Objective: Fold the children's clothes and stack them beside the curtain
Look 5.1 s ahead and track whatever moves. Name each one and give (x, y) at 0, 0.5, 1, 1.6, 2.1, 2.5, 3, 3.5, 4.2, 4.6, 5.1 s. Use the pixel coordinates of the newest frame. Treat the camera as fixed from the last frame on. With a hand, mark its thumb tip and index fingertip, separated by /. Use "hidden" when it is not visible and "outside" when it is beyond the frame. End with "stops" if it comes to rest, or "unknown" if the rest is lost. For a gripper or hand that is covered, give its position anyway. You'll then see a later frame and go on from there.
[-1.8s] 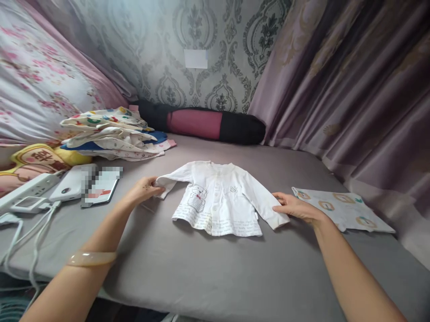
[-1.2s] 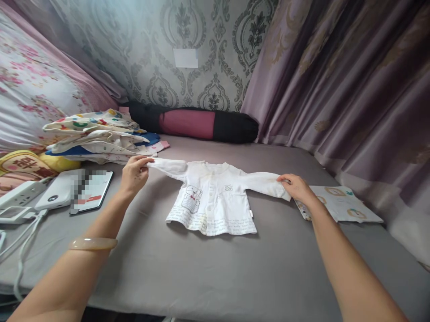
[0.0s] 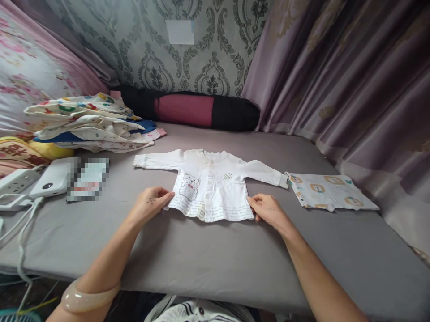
left hand: (177, 193)/(171, 199) (174, 195)/(165, 201) (180, 191)/(179, 190) (205, 194)/(206, 183) (201, 196)/(206, 189) (203, 209)/(202, 210) (202, 225)/(201, 213) (203, 200)/(194, 208) (207, 213)/(203, 216) (206, 209)/(200, 216) (175, 176)/(177, 174)
right hand: (247, 198)/(250, 205) (247, 205)/(243, 197) (240, 196)/(233, 196) (217, 174)/(225, 164) (223, 165)/(228, 157) (210, 192)/(216, 178) (210, 224)/(207, 210) (211, 219)/(212, 214) (210, 214)/(212, 208) (215, 209)/(214, 214) (203, 187)/(199, 192)

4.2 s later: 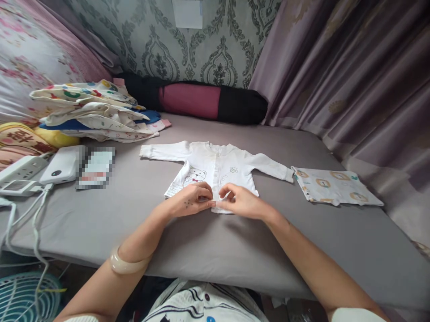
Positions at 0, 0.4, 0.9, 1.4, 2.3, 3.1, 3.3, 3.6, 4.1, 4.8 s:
left hand: (217, 204)/(212, 206) (215, 200)/(208, 206) (183, 167)/(185, 166) (176, 155)/(179, 155) (188, 161)/(188, 154) (215, 185)/(216, 172) (216, 173)/(216, 171) (213, 150)/(215, 153) (212, 137)/(213, 140) (210, 141)/(209, 146)
right hand: (219, 204)/(220, 199) (223, 200)/(222, 205) (211, 179)/(207, 183) (185, 173)/(194, 160) (189, 203)/(180, 198) (225, 178)/(229, 165) (225, 172)/(228, 166) (231, 151)/(229, 154) (234, 136)/(231, 136) (231, 146)/(230, 148)

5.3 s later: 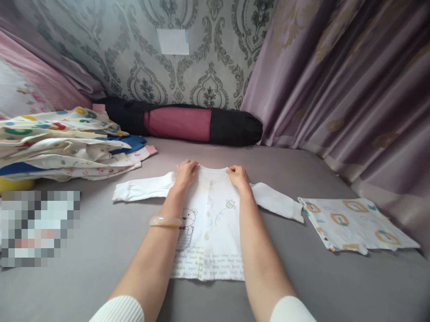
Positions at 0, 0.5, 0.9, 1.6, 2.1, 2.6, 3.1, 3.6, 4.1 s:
left hand: (197, 167)/(199, 166) (198, 169)/(199, 169) (200, 171)/(199, 168) (211, 230)/(213, 208) (209, 229)/(211, 209) (208, 228)/(211, 209) (210, 229)/(210, 209) (210, 229)/(211, 210) (235, 211)/(240, 200)
right hand: (228, 170)/(227, 171) (227, 171)/(227, 172) (227, 169)/(227, 171) (217, 223)/(216, 204) (237, 206)/(230, 197) (277, 199)/(276, 190) (291, 208)/(284, 199) (291, 208)/(283, 202) (295, 206)/(286, 200)

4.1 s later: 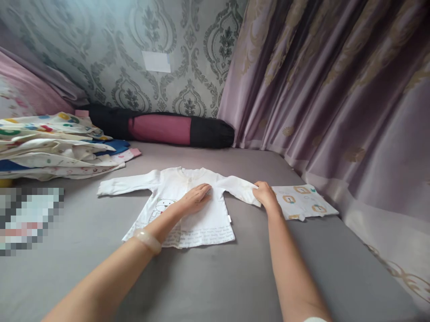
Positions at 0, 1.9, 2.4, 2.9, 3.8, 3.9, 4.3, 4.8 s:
left hand: (210, 197)/(214, 189) (201, 189)/(203, 183) (178, 185)/(183, 174) (177, 176)/(179, 171) (178, 186)/(184, 182) stops
right hand: (257, 190)/(252, 187) (197, 164)/(197, 161) (187, 170)/(187, 168) unknown

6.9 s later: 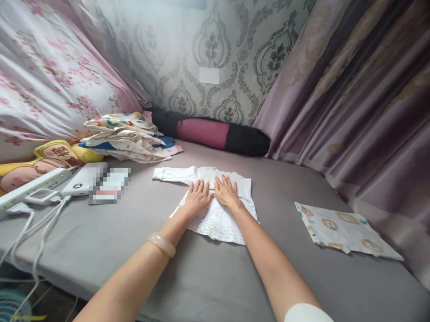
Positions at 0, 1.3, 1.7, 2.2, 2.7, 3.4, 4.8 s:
left hand: (212, 194)/(208, 184) (209, 197)/(204, 185) (196, 181)/(193, 176) (165, 175)/(163, 173) (156, 171)/(159, 171) (158, 167)/(160, 165) (198, 187)/(199, 176)
right hand: (216, 184)/(216, 177) (205, 175)/(207, 169) (205, 175)/(207, 169) (196, 175)/(199, 169) (196, 176)/(198, 170) (193, 177)/(199, 170) (227, 174)/(224, 176)

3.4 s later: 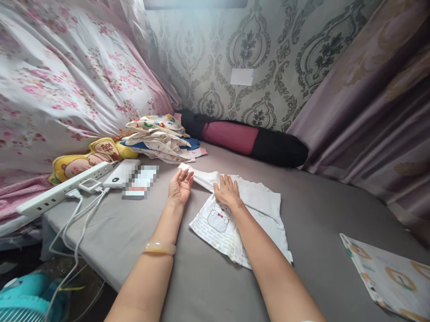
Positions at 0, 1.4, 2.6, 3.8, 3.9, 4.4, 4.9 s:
left hand: (182, 170)/(184, 168) (220, 196)/(222, 184) (239, 190)/(241, 183) (235, 185)/(231, 177) (235, 185)/(231, 177) (246, 195)/(245, 186) (246, 197)/(245, 188)
right hand: (216, 183)/(221, 176) (254, 187)/(249, 188) (249, 194)/(249, 187) unknown

